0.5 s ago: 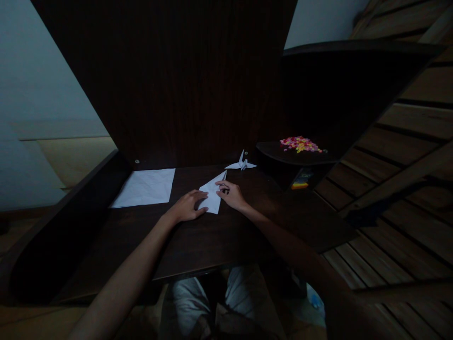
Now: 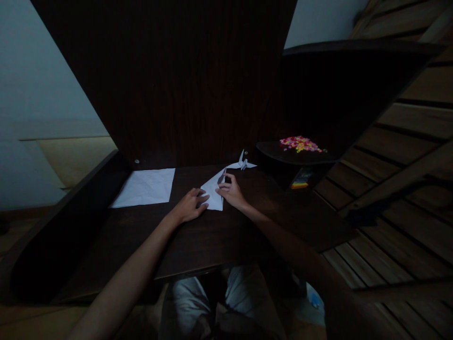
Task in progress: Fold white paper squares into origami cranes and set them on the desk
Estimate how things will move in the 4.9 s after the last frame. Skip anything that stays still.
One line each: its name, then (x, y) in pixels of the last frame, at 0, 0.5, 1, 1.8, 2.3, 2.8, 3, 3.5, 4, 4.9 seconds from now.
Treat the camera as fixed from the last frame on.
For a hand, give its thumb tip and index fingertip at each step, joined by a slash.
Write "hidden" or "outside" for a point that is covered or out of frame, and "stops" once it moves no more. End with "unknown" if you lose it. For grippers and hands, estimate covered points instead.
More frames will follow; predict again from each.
partly folded white origami paper: (214, 192) (211, 189) (211, 194) (211, 200) (211, 198) (213, 204) (214, 205) (211, 193) (208, 190) (209, 189)
left hand: (208, 204)/(210, 198) (209, 206)/(202, 180) (206, 203)/(207, 192) (205, 203)/(209, 193) (203, 200)/(203, 188) (206, 199)/(206, 192) (207, 198)/(205, 188) (208, 197)/(205, 188) (205, 192)/(200, 184) (207, 195)/(205, 190)
right hand: (217, 190)/(223, 176) (210, 206)/(205, 195) (214, 213)/(210, 205) (212, 206)/(210, 190) (216, 199)/(214, 190) (216, 199)/(215, 184) (216, 197)/(214, 186) (216, 188)/(217, 188) (217, 188)/(218, 192) (217, 191)/(216, 188)

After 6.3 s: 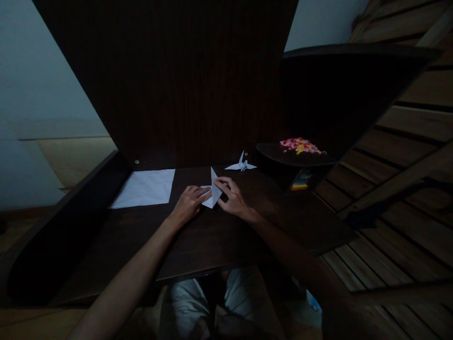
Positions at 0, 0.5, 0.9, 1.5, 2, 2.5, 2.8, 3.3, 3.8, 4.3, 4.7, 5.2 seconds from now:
left hand: (199, 201)/(214, 193) (198, 200)/(211, 191) (207, 199)/(202, 179) (208, 204)/(208, 198) (211, 209)/(209, 197) (212, 208)/(208, 196) (212, 208)/(208, 196) (212, 207)/(208, 197) (212, 207)/(209, 197) (212, 205)/(208, 197) (207, 203)/(204, 188) (207, 203)/(204, 194)
right hand: (219, 197)/(212, 181) (220, 193)/(222, 172) (219, 185)/(218, 188) (221, 192)/(221, 188) (223, 189)/(222, 189) (224, 186)/(223, 188) (224, 186)/(221, 188) (225, 189)/(221, 187) (221, 192)/(221, 194) (218, 189)/(219, 191) (213, 207)/(209, 198) (217, 214)/(213, 208)

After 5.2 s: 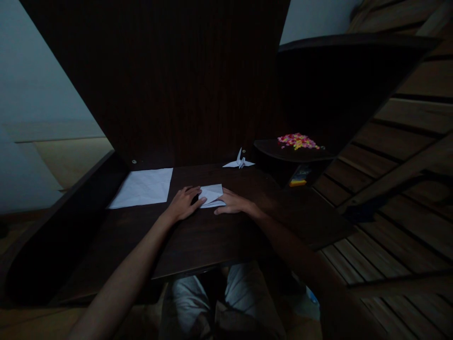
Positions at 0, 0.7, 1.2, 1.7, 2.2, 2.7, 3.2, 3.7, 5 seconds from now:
left hand: (205, 200)/(203, 192) (207, 206)/(206, 192) (205, 197)/(201, 181) (189, 185)/(191, 181) (177, 177)/(186, 181) (180, 177)/(190, 182) (206, 201)/(211, 196) (212, 209)/(213, 194) (207, 209)/(212, 197)
right hand: (215, 212)/(211, 205) (214, 200)/(208, 193) (213, 203)/(208, 196) (212, 202)/(208, 197) (212, 202)/(208, 197) (212, 203)/(208, 196) (219, 189)/(210, 187) (217, 197)/(210, 194) (217, 201)/(212, 201)

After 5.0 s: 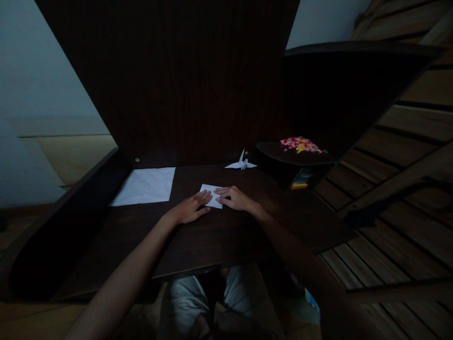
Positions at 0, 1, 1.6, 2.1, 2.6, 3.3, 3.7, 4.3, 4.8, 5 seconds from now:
left hand: (208, 210)/(214, 197) (208, 209)/(209, 194) (204, 199)/(197, 182) (197, 194)/(196, 185) (199, 196)/(198, 190) (205, 200)/(209, 189) (205, 204)/(210, 195) (207, 203)/(210, 198) (214, 212)/(215, 200) (214, 215)/(215, 199)

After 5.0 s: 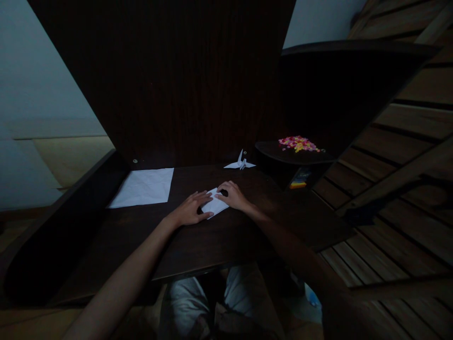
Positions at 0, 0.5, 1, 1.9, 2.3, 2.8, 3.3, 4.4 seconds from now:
partly folded white origami paper: (215, 203) (216, 200) (214, 192) (212, 200) (214, 205) (208, 187) (209, 188) (210, 199)
left hand: (213, 216)/(214, 199) (211, 212)/(214, 194) (213, 210)/(215, 189) (208, 197)/(211, 197) (209, 202)/(212, 194) (202, 191)/(203, 186) (206, 197)/(207, 187) (210, 195)/(205, 185)
right hand: (216, 195)/(217, 194) (217, 194)/(218, 184) (220, 187)/(218, 182) (217, 194)/(213, 188) (219, 195)/(213, 193) (220, 198)/(214, 184) (216, 195)/(213, 189) (213, 196)/(214, 184)

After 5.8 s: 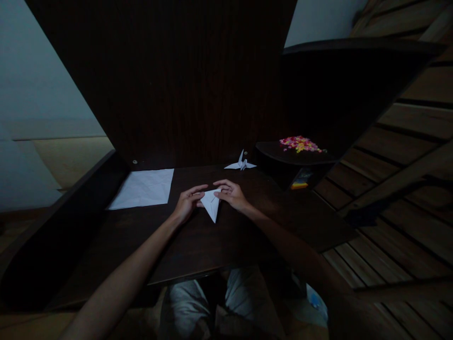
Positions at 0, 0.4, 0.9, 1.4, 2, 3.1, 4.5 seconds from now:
left hand: (206, 194)/(208, 187) (207, 193)/(209, 188) (205, 189)/(207, 185) (210, 195)/(209, 185) (208, 194)/(208, 192) (211, 198)/(210, 199) (207, 192)/(203, 186)
right hand: (215, 195)/(214, 186) (210, 205)/(209, 192) (215, 193)/(213, 190) (216, 191)/(216, 187) (215, 192)/(213, 191) (214, 194)/(217, 197) (216, 191)/(216, 184)

